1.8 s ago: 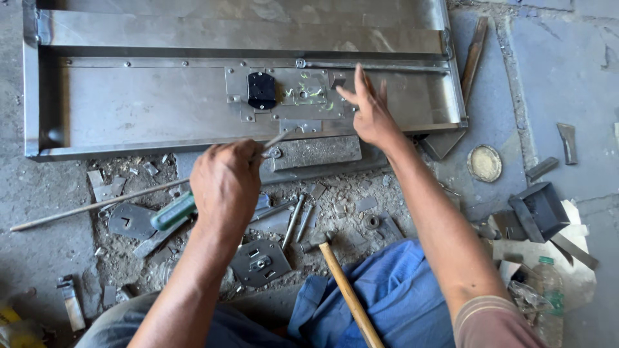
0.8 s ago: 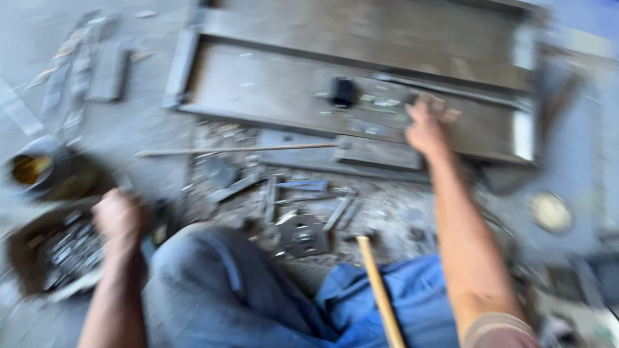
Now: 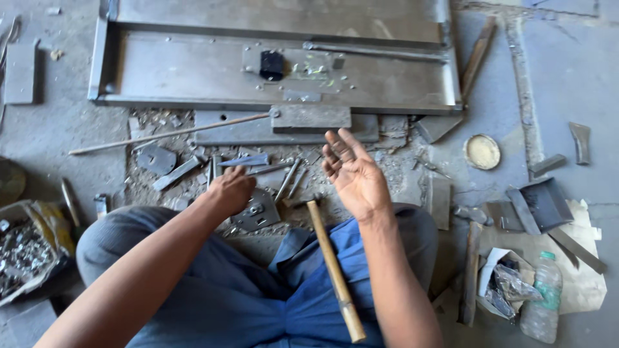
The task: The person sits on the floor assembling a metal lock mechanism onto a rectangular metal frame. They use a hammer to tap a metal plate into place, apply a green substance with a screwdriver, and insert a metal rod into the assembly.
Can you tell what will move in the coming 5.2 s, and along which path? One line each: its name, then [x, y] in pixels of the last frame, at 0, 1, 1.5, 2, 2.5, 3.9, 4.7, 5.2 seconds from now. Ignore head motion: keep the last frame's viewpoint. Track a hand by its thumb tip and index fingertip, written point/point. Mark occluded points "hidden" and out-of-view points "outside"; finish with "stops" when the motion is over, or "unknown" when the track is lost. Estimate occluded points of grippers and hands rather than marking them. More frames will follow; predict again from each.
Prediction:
octagonal slotted metal lock plate: [254, 210] [283, 154] [285, 156] [309, 190] [300, 185] [270, 148] [264, 134] [276, 108]
left hand: [245, 193]/[250, 189] [265, 193]/[276, 181] [270, 194]/[284, 184] [281, 228]/[288, 222] [280, 225]/[285, 218] [267, 155]/[268, 157] [254, 142]/[247, 145] [249, 117]/[252, 118]
right hand: [348, 164]/[341, 130] [306, 205]/[326, 149] [311, 216]/[322, 164] [311, 222]/[320, 139] [313, 240]/[316, 154] [313, 198]/[303, 162] [301, 190]/[286, 157] [286, 163]/[274, 159]

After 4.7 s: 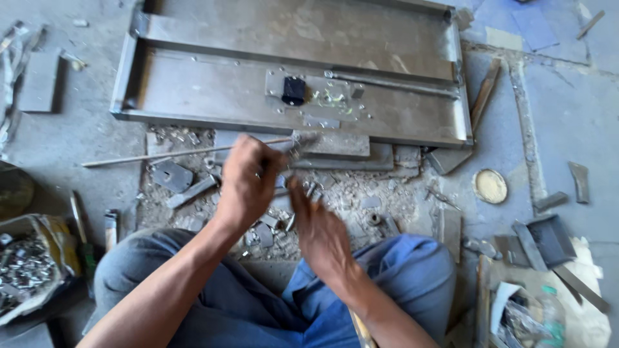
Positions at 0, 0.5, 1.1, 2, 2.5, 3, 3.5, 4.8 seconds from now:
long thin brownish metal rod: [189, 152] [189, 152] [189, 152] [186, 151] [180, 152] [184, 156] [176, 158] [176, 157]
octagonal slotted metal lock plate: [295, 148] [304, 124] [307, 123] [288, 123] [291, 121] [298, 120] stops
wooden-handled hammer: [359, 324] [359, 324] [359, 324] [359, 324] [359, 324] [313, 178] [287, 153] [275, 154]
left hand: [281, 155]/[274, 157] [275, 130]/[276, 132] [270, 109]/[260, 113] [284, 131]/[269, 135] [286, 129]/[273, 134] [292, 128]/[274, 133] stops
right hand: [316, 204]/[306, 171] [309, 176]/[294, 173] [323, 122]/[322, 124] [302, 117]/[304, 107] [322, 186]/[334, 174] [347, 200]/[356, 168] [330, 189]/[339, 157] [321, 186]/[324, 152]

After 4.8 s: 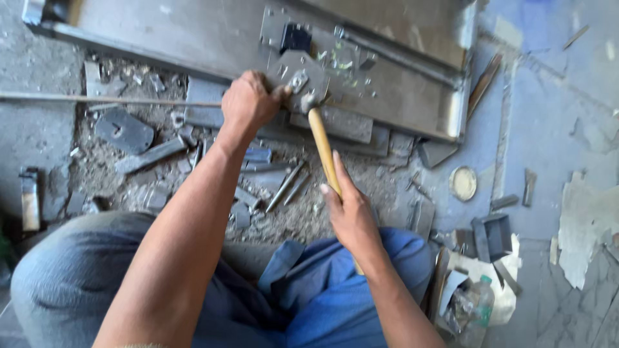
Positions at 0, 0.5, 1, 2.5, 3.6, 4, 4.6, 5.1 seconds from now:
long thin brownish metal rod: [126, 101] [114, 97] [113, 98] [115, 96] [155, 110] outside [279, 312] [229, 305]
octagonal slotted metal lock plate: [298, 81] [298, 82] [296, 82] [291, 78] [330, 76] [582, 143] [560, 196] [508, 177]
wooden-handled hammer: [334, 182] [389, 139] [505, 89] [521, 150] [323, 238] outside stops
left hand: [289, 89]/[263, 88] [288, 88]/[262, 84] [287, 91]/[262, 89] [282, 86]/[255, 85] [310, 89]/[286, 75] [547, 188]/[500, 161] [401, 191]/[433, 186] [356, 185]/[396, 189]
right hand: [322, 185]/[338, 147] [384, 166]/[403, 120] [486, 144]/[469, 132] [384, 161]/[387, 156] [327, 232]/[317, 220] outside unknown

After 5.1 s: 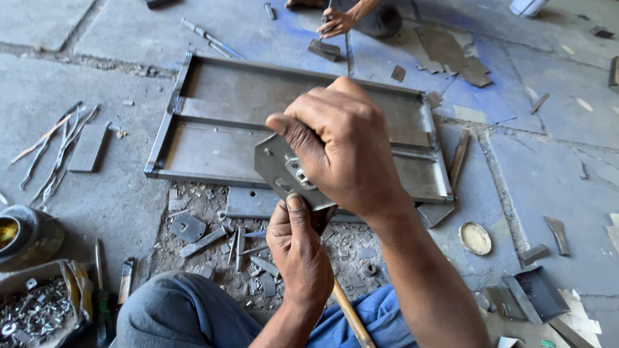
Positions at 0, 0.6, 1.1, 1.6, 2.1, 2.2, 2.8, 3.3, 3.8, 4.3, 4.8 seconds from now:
long thin brownish metal rod: [256, 249] [268, 242] [295, 239] [380, 220] [267, 203] [263, 201] [305, 222] [251, 203] [243, 202] [220, 213] [224, 216]
octagonal slotted metal lock plate: [298, 174] [305, 165] [334, 153] [497, 178] [415, 310] outside [445, 181] [377, 191] [326, 180] [319, 172] [324, 175]
left hand: [290, 199]/[312, 199] [270, 145]/[259, 145] [272, 178]/[269, 161] [370, 224]/[363, 231] [323, 263]/[297, 234] [318, 263]/[291, 235] [366, 200]/[347, 204] [294, 208]/[276, 210] [254, 199]/[254, 205] [268, 197]/[258, 196] [274, 191]/[269, 188]
right hand: [265, 123]/[287, 128] [341, 188]/[330, 202] [338, 193]/[327, 196] [495, 216]/[474, 207] [448, 285]/[454, 307] [413, 328]/[425, 344] [429, 201]/[420, 188] [404, 199]/[394, 199] [357, 205]/[356, 193] [361, 202]/[359, 195] [375, 152]/[369, 141]

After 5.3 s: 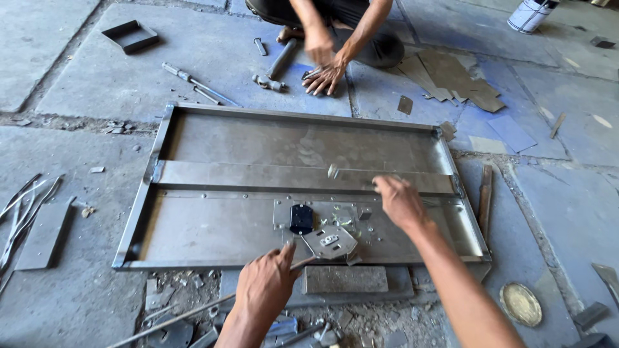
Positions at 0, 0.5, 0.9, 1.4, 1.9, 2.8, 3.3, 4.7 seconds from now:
gray metal rod with flattened eyelet: [392, 184] [321, 252] [297, 239] [302, 265] [322, 287] [270, 317] [220, 305] [216, 283]
left hand: [298, 271]/[287, 250] [319, 258]/[313, 226] [302, 239]/[302, 232] [315, 256]/[312, 243] [335, 274]/[329, 269] [306, 298]/[300, 301] [263, 275]/[264, 267] [278, 263]/[279, 265]
right hand: [385, 182]/[377, 179] [336, 239]/[335, 232] [391, 231]/[391, 228] [391, 233]/[390, 229] [422, 255]/[427, 249] [387, 270]/[379, 261] [357, 265]/[326, 238] outside

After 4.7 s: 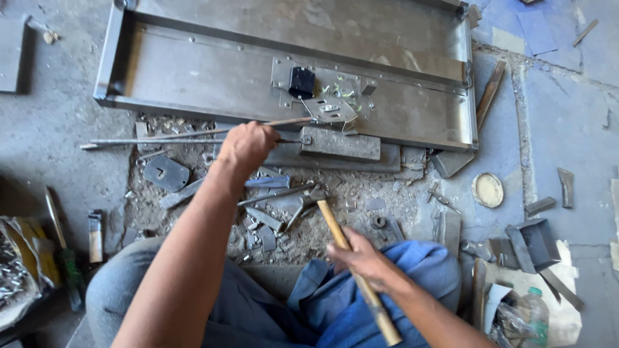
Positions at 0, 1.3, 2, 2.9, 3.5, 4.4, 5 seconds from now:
long thin brownish metal rod: [198, 133] [206, 141] [206, 129] [246, 122] [181, 92] [152, 57] [214, 45]
octagonal slotted metal lock plate: [330, 110] [331, 117] [321, 109] [402, 61] [378, 82] [281, 94] [294, 130]
wooden-handled hammer: [356, 269] [325, 256] [325, 256] [325, 256] [325, 256] [325, 256] [352, 281]
gray metal rod with flattened eyelet: [201, 141] [207, 157] stops
left hand: [267, 140]/[268, 142] [272, 133]/[267, 122] [250, 130]/[253, 135] [302, 121]/[289, 113] [250, 85]/[253, 80] [289, 109]/[277, 104] [293, 145]/[272, 134]
right hand: [325, 247]/[326, 238] [329, 234]/[333, 239] [335, 108]/[339, 115] [424, 80]/[417, 76] [388, 105]/[375, 104] [535, 107]/[499, 95] [333, 261]/[335, 241]

